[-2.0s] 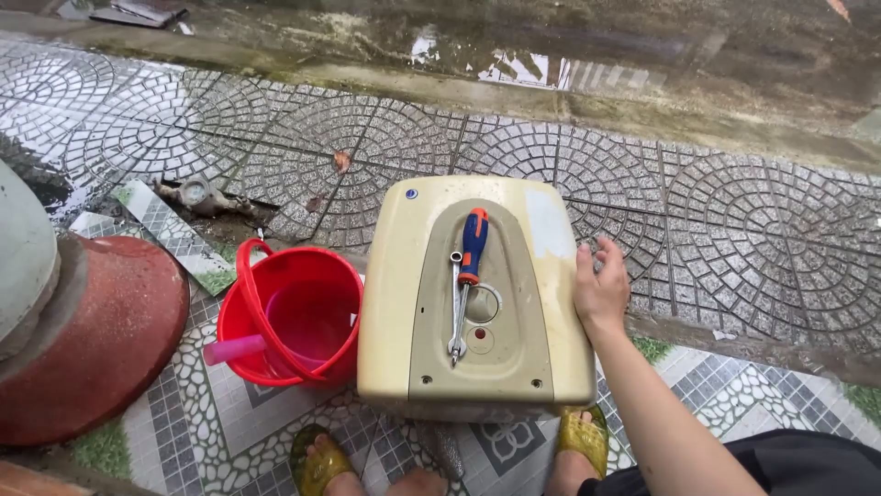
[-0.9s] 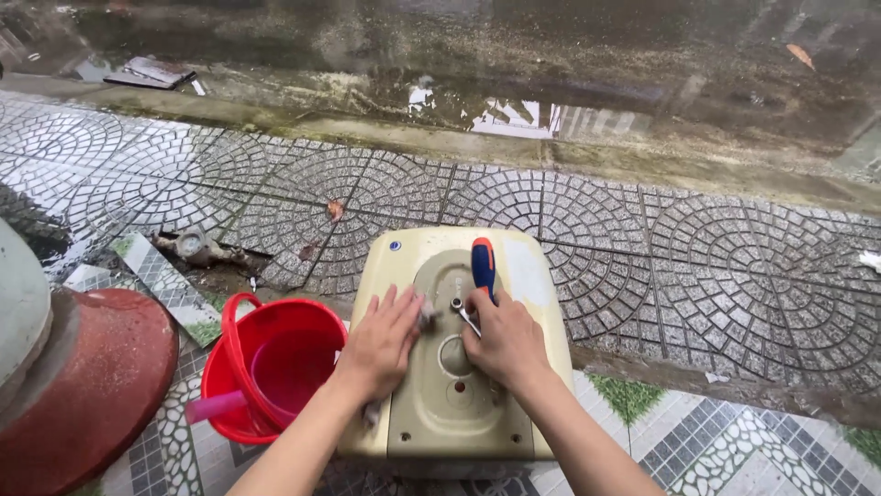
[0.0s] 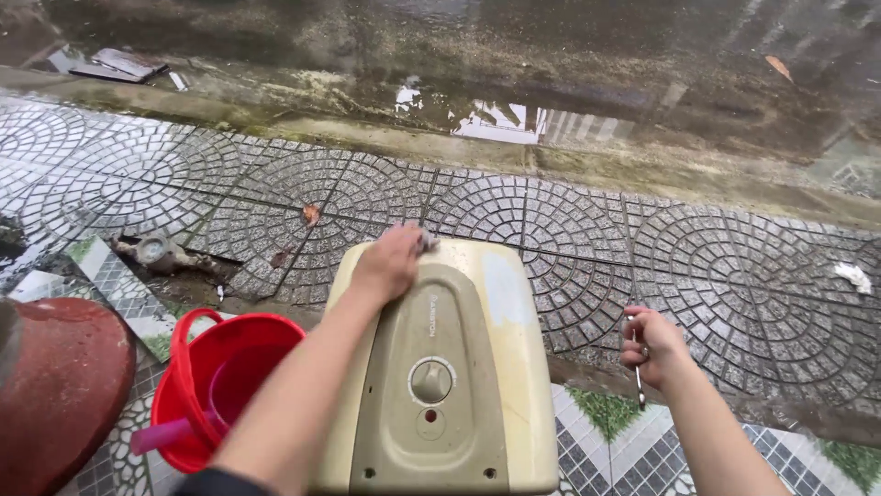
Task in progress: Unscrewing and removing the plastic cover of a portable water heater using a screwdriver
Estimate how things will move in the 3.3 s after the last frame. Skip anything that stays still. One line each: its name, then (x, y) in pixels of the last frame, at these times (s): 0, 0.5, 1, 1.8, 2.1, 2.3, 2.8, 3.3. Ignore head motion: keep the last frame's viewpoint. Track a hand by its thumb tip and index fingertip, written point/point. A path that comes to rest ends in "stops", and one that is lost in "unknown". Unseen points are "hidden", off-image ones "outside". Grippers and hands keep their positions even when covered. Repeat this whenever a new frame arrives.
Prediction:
blue and orange screwdriver: (636, 347) (627, 324) (529, 264) (517, 239) (515, 233) (500, 251) (541, 257) (559, 262)
small metal wrench: (639, 372) (629, 354) (518, 313) (522, 307) (498, 299) (462, 326) outside outside
grey cleaning rag: (424, 242) (503, 412) (462, 472) outside stops
left hand: (419, 244)/(423, 233) (567, 446)/(568, 449) outside outside/(456, 400) outside/(446, 405) (419, 404)/(414, 357) outside outside
right hand: (628, 328)/(627, 310) (617, 289)/(620, 288) (504, 290)/(495, 260) (493, 253)/(483, 238) (482, 252)/(471, 235) (454, 278)/(453, 255) (526, 249)/(506, 262) (528, 300)/(521, 301)

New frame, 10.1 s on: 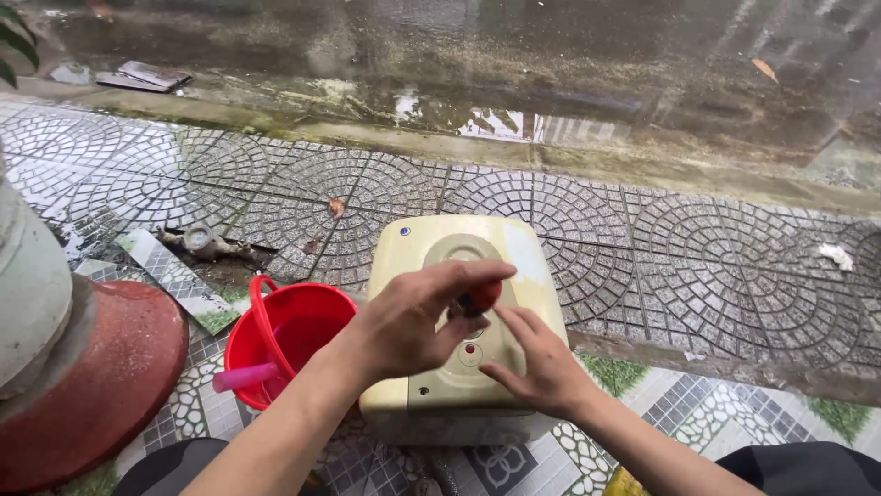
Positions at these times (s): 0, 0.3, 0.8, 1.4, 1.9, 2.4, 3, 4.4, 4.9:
blue and orange screwdriver: (472, 303) (457, 321) (422, 336) (417, 303) (388, 258) (319, 213) (346, 247) (365, 251) (331, 241)
left hand: (482, 318)/(505, 270) (465, 345)/(493, 284) (428, 359)/(453, 303) (427, 318)/(438, 259) (395, 260)/(386, 207) (298, 191)/(247, 156) (358, 237)/(324, 191) (372, 244)/(346, 192) (354, 247)/(334, 188)
right hand: (481, 370)/(488, 309) (438, 377)/(435, 375) (424, 387)/(428, 388) (428, 346)/(435, 345) (410, 320)/(408, 296) (433, 263)/(427, 249) (474, 355)/(474, 289) unknown

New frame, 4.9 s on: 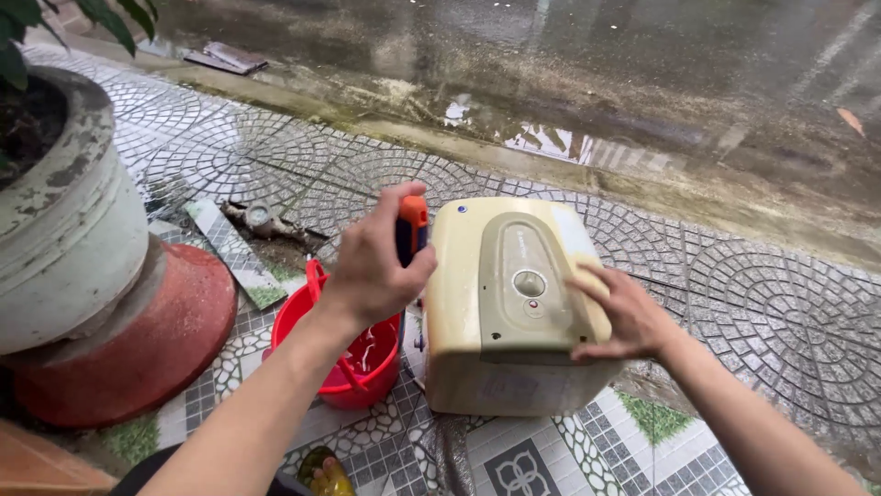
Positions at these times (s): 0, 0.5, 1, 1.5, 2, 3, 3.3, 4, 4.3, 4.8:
blue and orange screwdriver: (412, 241) (425, 248) (440, 248) (429, 248) (437, 247) (431, 234) (435, 239) (432, 233) (463, 256) (494, 260)
left hand: (433, 250)/(422, 190) (440, 259)/(448, 185) (451, 260)/(464, 198) (440, 261)/(454, 196) (445, 263)/(462, 202) (445, 246)/(452, 186) (451, 247)/(458, 190) (456, 243)/(447, 187) (496, 274)/(474, 214) (513, 272)/(522, 215)
right hand: (566, 367)/(555, 284) (552, 378)/(549, 298) (596, 281)/(586, 233) unknown

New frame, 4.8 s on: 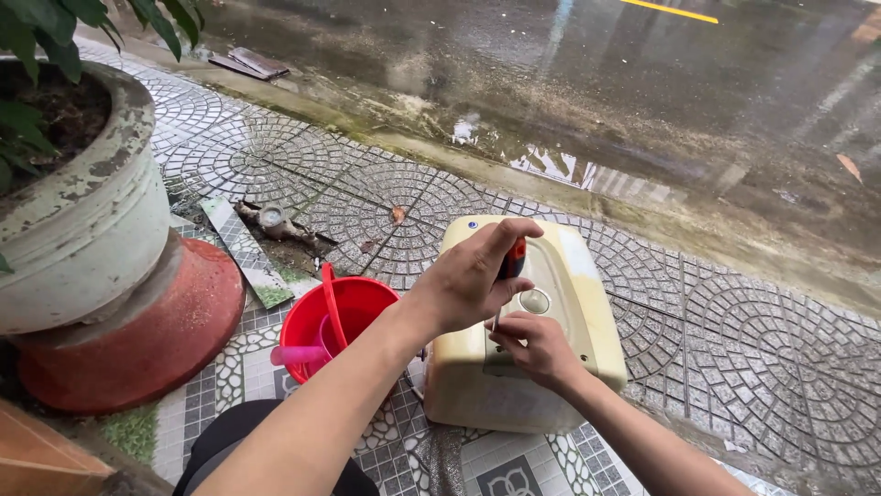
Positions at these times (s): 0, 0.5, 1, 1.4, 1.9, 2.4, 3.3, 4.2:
blue and orange screwdriver: (508, 273) (517, 289) (537, 298) (537, 282) (526, 290) (508, 273) (515, 281) (519, 292)
left hand: (525, 286)/(537, 233) (519, 303)/(546, 262) (530, 311)/(566, 279) (534, 302)/(544, 262) (528, 304)/(550, 261) (511, 285)/(522, 239) (515, 296)/(538, 257) (537, 293)/(553, 276)
right hand: (489, 332)/(489, 331) (501, 345)/(505, 345) (502, 353)/(509, 355) (500, 351)/(495, 346) (497, 347)/(494, 341) (585, 307)/(586, 305) (561, 297)/(585, 261) (501, 322)/(500, 308)

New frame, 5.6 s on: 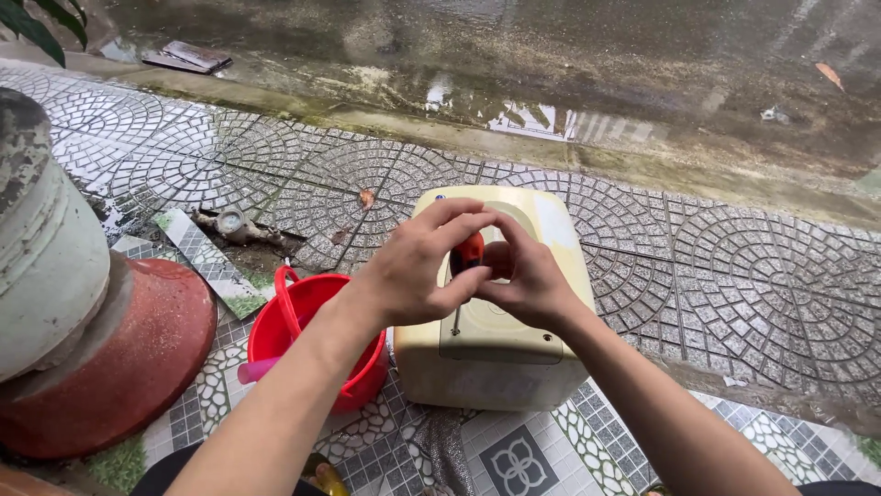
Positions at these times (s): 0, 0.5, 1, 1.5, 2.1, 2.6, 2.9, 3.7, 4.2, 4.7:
blue and orange screwdriver: (465, 266) (463, 267) (469, 268) (461, 265) (461, 264) (456, 269) (455, 269) (387, 186) (395, 354) (394, 353)
beige water heater: (493, 295) (493, 295) (493, 295) (493, 295) (493, 295) (493, 295) (493, 295) (493, 295) (508, 292) (521, 309)
left hand: (496, 271)/(502, 222) (482, 280)/(510, 225) (480, 274)/(504, 230) (485, 264)/(495, 218) (471, 265)/(494, 212) (478, 263)/(500, 213) (459, 266)/(497, 210) (383, 173)/(395, 135) (451, 324)/(421, 338) (451, 337)/(430, 338)
right hand: (464, 281)/(473, 214) (464, 284)/(478, 207) (468, 284)/(480, 207) (454, 286)/(478, 210) (456, 289)/(480, 209) (454, 290)/(478, 211) (466, 284)/(477, 206) (525, 289)/(583, 256) (535, 291)/(581, 249) (547, 327)/(613, 294)

